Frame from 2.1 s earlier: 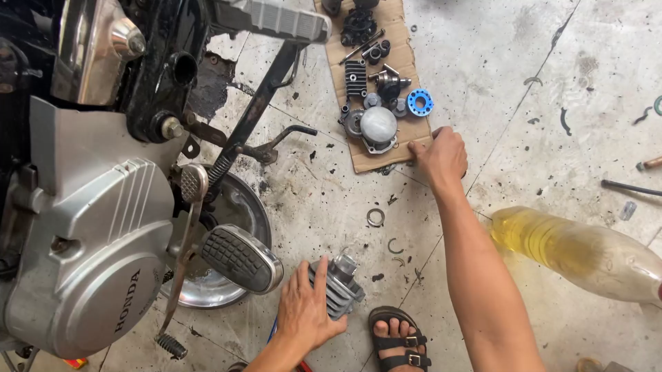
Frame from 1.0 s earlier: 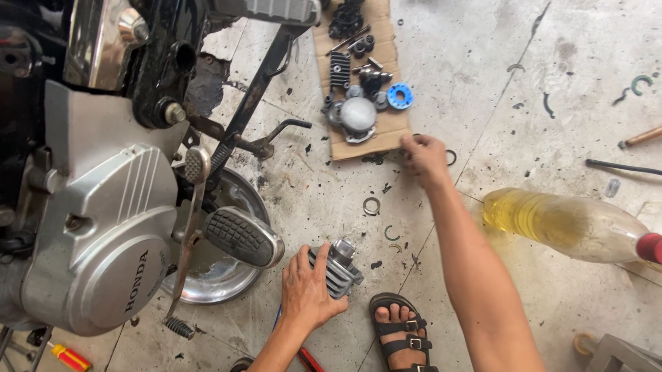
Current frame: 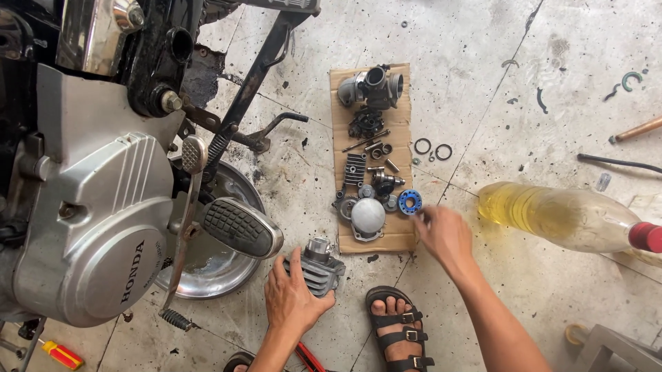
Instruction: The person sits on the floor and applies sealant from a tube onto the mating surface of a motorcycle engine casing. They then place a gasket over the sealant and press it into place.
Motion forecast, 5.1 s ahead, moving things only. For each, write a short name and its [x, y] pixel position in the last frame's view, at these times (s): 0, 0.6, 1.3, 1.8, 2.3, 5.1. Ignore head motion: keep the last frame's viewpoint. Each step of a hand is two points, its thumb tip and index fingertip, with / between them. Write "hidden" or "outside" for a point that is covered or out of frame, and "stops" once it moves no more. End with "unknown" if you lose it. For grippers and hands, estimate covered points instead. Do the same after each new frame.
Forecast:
finned engine cylinder with piston: [316, 271] [313, 269] [313, 270] [313, 271] [313, 272] [439, 212]
steel piston pin: [392, 164] [372, 153] [358, 144] [339, 254] [331, 253] [450, 189]
right hand: [415, 216]/[419, 218] [364, 149]/[380, 143] [355, 149]/[360, 131] [341, 265]/[337, 252] [336, 262]/[331, 255] outside

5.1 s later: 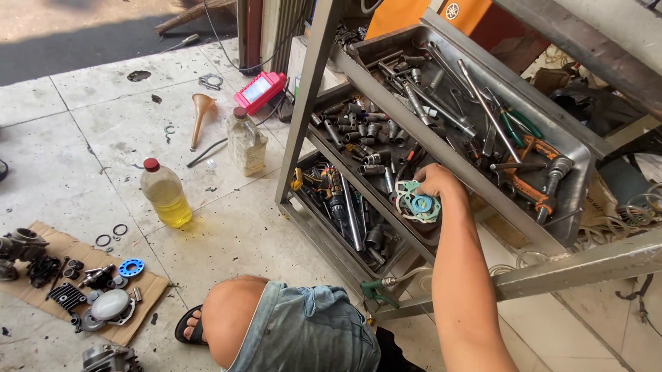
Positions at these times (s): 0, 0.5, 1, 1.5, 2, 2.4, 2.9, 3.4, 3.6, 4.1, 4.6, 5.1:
finned engine cylinder with piston: [110, 361] [110, 361] [110, 361] [110, 361] outside outside outside outside outside outside stops
green and beige cylinder gasket: [412, 196] [402, 183] [400, 163] [267, 221] [178, 357] [184, 342] [182, 347] outside outside outside [150, 363] [144, 368]
right hand: [418, 191]/[419, 183] [412, 177]/[410, 170] [414, 150]/[415, 146] [292, 217]/[290, 210] [196, 337]/[197, 332] [202, 327]/[204, 322] [201, 336]/[203, 333] outside outside [159, 366]/[153, 370] [180, 356]/[169, 362] outside

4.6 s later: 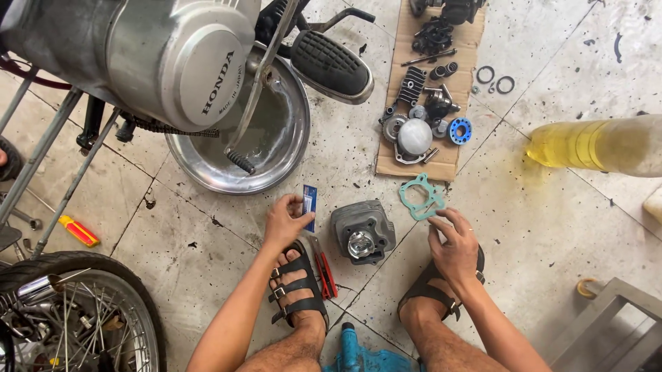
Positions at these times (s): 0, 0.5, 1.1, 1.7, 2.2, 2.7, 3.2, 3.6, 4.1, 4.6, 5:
blue and white sealant package: [309, 208] [373, 229] [378, 229] [372, 230] [370, 226] [365, 235] [357, 243] [361, 243] [361, 245] [365, 255] [364, 252]
left hand: [315, 216]/[303, 203] [357, 227]/[371, 220] [370, 234]/[379, 223] [360, 222]/[372, 226] [357, 221]/[365, 227] [357, 218]/[356, 243] [358, 220]/[363, 239] [354, 220]/[362, 240] [361, 256]/[365, 235] [353, 266]/[356, 249] [349, 246]/[356, 242]
right hand: [433, 224]/[428, 218] [372, 227]/[381, 188] [378, 234]/[380, 201] [380, 232]/[388, 198] [379, 234]/[374, 228] [371, 236]/[366, 231] [373, 240]/[368, 238] [371, 244]/[367, 243] [373, 251]/[367, 252] [378, 263]/[370, 256] [379, 265]/[373, 260]

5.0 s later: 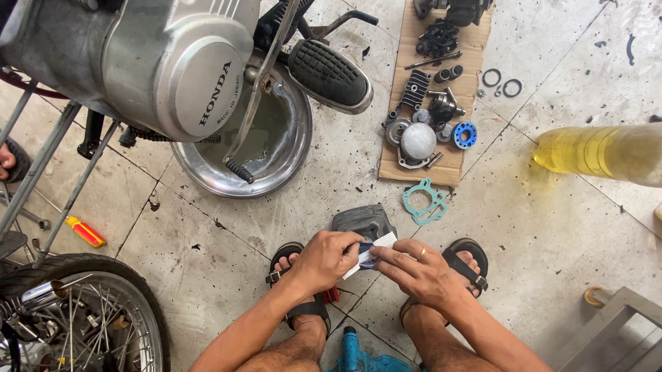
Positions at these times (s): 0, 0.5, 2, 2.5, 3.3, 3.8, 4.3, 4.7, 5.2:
blue and white sealant package: [369, 254] [365, 275] [397, 248] [401, 233] [387, 218] [352, 154] stops
small sealant tube: hidden [368, 267] hidden [416, 230] [408, 222] [399, 227] [396, 225] [401, 217] [396, 208]
small blue tube cap: hidden hidden hidden hidden hidden [378, 223] [376, 217] [374, 212] [372, 206]
left hand: [354, 247]/[361, 243] [358, 262]/[365, 260] [385, 250]/[397, 239] [378, 243]/[387, 229] [373, 240]/[375, 231] [373, 225]/[375, 210] [379, 224]/[373, 218] [383, 215]/[380, 214] [372, 189]/[359, 220]
right hand: [385, 267]/[378, 262] [403, 296]/[370, 296] [411, 241]/[398, 217] [436, 222]/[414, 213] [422, 226]/[421, 205] [400, 234]/[407, 217] [397, 230]/[395, 217] [401, 225]/[402, 210] [414, 213]/[408, 216]

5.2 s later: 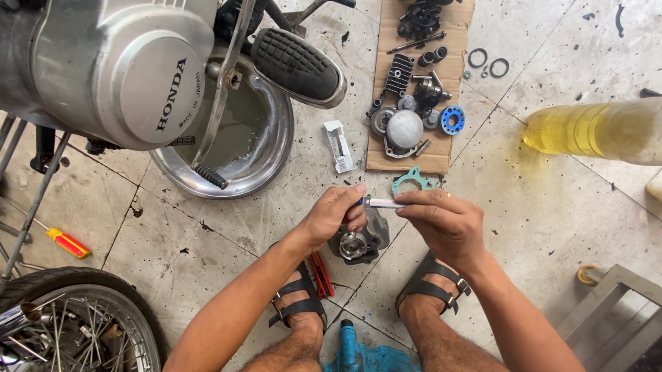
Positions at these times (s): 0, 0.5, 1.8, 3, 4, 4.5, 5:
small sealant tube: [386, 204] [424, 203] [372, 216] [391, 217] [391, 212] [402, 207] [412, 202]
small blue tube cap: [361, 202] [320, 199] [356, 215] [362, 216] [368, 212] [342, 199] [332, 199]
left hand: [361, 184]/[349, 216] [320, 206]/[321, 197] [355, 217]/[361, 212] [360, 222]/[366, 211] [368, 217]/[372, 207] [341, 205]/[344, 196] [318, 229]/[320, 192]
right hand: [404, 207]/[398, 211] [426, 211]/[432, 203] [389, 219]/[375, 220] [384, 226]/[387, 212] [387, 218]/[384, 209] [400, 210]/[400, 200] [420, 202]/[414, 195]

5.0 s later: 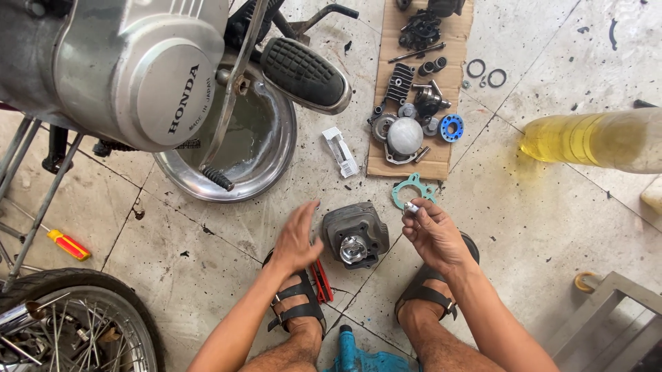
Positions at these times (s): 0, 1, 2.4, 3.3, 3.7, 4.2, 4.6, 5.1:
finned engine cylinder with piston: [355, 236] [359, 235] [363, 230] [367, 227] [371, 226] [371, 225] [371, 225] [379, 222]
small sealant tube: [412, 209] [382, 220] [378, 217] [383, 214] [377, 215] [386, 213] stops
small blue tube cap: [333, 205] [316, 206] stops
left hand: [318, 234]/[320, 197] [355, 261]/[343, 208] [353, 260]/[351, 205] [352, 261]/[351, 205] [353, 261]/[351, 204] [352, 261]/[350, 204] [350, 262]/[348, 205] [348, 262]/[344, 207]
right hand: [420, 208]/[414, 201] [388, 225]/[386, 213] [392, 220]/[382, 216] [397, 217]/[388, 214] [394, 218]/[385, 215] [400, 215]/[391, 213] [403, 216]/[395, 213] [402, 219]/[396, 214]

